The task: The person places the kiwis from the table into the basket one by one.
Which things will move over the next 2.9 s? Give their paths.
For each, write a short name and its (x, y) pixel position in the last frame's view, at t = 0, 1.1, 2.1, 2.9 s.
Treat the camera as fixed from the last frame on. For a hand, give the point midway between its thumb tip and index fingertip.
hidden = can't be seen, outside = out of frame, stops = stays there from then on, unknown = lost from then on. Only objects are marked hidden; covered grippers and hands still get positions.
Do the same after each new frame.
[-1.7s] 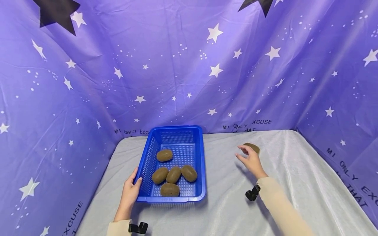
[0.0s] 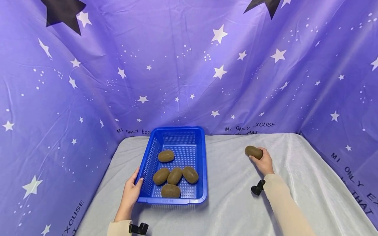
brown kiwi: (254, 152) (248, 153) (231, 150) (213, 150)
right hand: (258, 153) (253, 153) (235, 150) (216, 150)

